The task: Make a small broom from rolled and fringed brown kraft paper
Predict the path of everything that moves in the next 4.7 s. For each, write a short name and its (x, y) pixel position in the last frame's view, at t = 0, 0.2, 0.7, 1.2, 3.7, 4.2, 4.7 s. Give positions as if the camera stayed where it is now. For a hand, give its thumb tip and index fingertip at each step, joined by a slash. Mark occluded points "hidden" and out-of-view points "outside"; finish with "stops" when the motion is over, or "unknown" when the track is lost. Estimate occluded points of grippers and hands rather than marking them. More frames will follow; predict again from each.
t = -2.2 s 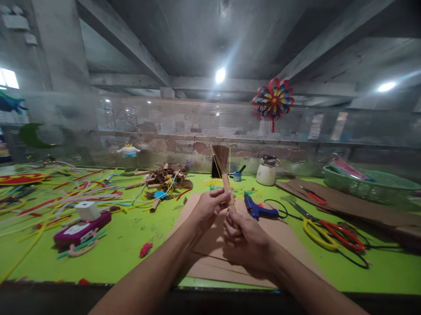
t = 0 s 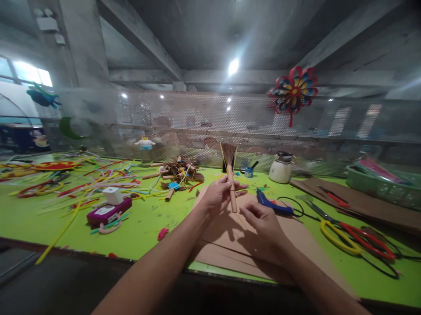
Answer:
small brown kraft paper broom: (231, 178) (231, 178) (237, 175) (256, 191) (235, 185) (235, 187) (231, 185)
left hand: (235, 183)/(236, 179) (234, 183)/(236, 177) (239, 186)/(242, 180) (256, 203)/(260, 197) (241, 189)/(241, 190) (239, 188)/(241, 190) (236, 188)/(237, 191)
right hand: (240, 210)/(244, 220) (239, 214)/(245, 225) (250, 203)/(247, 202) (263, 187)/(263, 198) (247, 219)/(244, 219) (247, 208)/(249, 212) (248, 215)/(251, 220)

